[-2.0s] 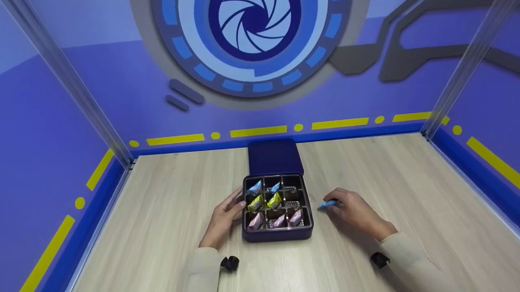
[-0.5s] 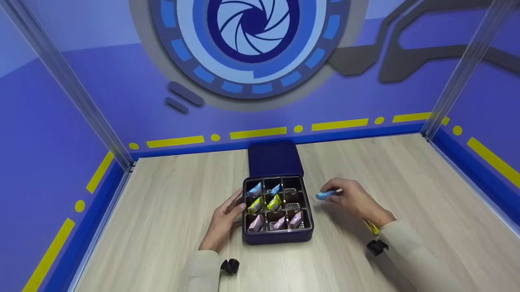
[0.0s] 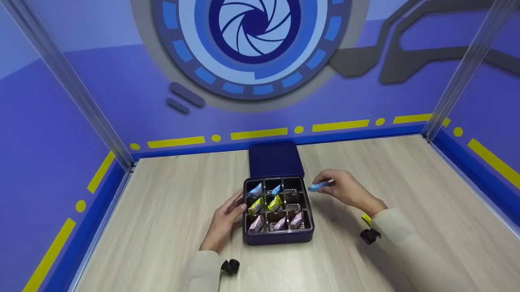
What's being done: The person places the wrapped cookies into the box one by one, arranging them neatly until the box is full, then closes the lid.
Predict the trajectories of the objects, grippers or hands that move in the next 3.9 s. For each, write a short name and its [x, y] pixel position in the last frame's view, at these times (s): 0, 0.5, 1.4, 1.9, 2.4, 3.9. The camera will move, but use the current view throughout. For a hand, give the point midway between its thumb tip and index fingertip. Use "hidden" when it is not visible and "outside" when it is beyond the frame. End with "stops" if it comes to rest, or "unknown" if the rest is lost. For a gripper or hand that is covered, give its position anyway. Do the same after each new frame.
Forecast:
blue wrapped cookie: [318, 187] [306, 182] [295, 182] [294, 184] stops
right hand: [317, 191] [306, 187] [297, 186] [296, 188] [295, 190] [300, 188]

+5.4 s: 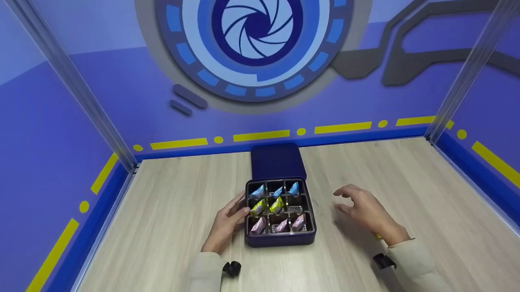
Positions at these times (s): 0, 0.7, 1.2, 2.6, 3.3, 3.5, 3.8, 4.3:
yellow wrapped cookie: [379, 235] [379, 235] [379, 235] [362, 210] [360, 204] [360, 205] [357, 205] [355, 206]
right hand: [339, 203] [349, 206] [362, 211] [364, 212] [362, 209] stops

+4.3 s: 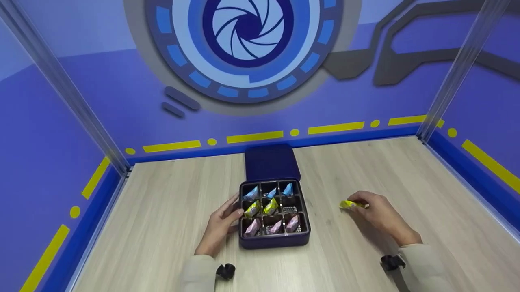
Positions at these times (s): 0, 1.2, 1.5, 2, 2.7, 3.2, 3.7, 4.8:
yellow wrapped cookie: [349, 205] [326, 198] [320, 198] [314, 193] [299, 197] [294, 201] [292, 204] [292, 205]
right hand: [352, 207] [329, 203] [323, 203] [316, 198] [301, 200] [296, 204] [293, 207] [298, 200]

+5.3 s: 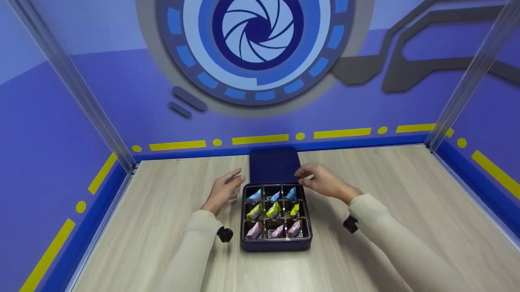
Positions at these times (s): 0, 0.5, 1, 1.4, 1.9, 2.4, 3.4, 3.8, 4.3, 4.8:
dark blue box lid: [275, 165] [275, 165] [275, 166] [275, 166] [277, 159] [275, 156] [275, 186] [277, 201] [275, 206] [276, 209]
left hand: [245, 175] [250, 160] [247, 155] [252, 155] [254, 159] [255, 159] [249, 188] [249, 201] [249, 207] [250, 209]
right hand: [299, 182] [301, 161] [300, 154] [299, 162] [303, 160] [300, 158] [306, 184] [308, 198] [306, 204] [305, 208]

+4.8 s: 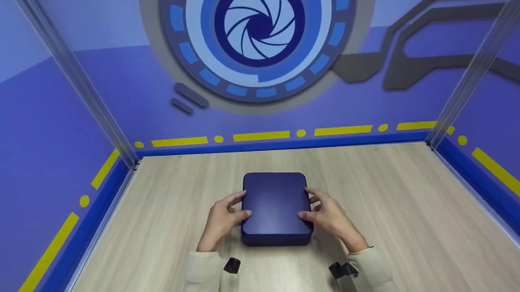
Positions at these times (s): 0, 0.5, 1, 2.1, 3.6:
left hand: [251, 205] [251, 205] [250, 207] [248, 215] [250, 189]
right hand: [305, 204] [304, 205] [303, 207] [300, 208] [298, 187]

